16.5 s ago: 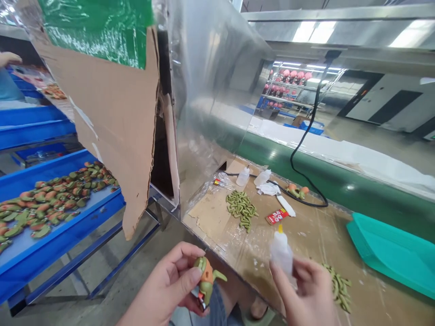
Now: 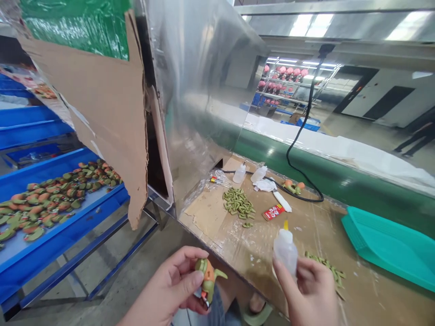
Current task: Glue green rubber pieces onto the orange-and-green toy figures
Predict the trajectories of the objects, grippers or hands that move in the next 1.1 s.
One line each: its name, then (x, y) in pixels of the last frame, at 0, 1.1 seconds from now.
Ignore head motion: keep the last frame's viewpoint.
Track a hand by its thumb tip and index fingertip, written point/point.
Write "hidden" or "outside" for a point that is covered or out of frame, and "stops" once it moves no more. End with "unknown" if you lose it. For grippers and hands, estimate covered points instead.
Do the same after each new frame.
glue bottle with yellow nozzle: (285, 253) (289, 243)
orange-and-green toy figure: (206, 280) (199, 272)
left hand: (208, 269)/(208, 258) (203, 260)/(203, 252)
right hand: (276, 261)/(291, 259) (240, 231)/(243, 231)

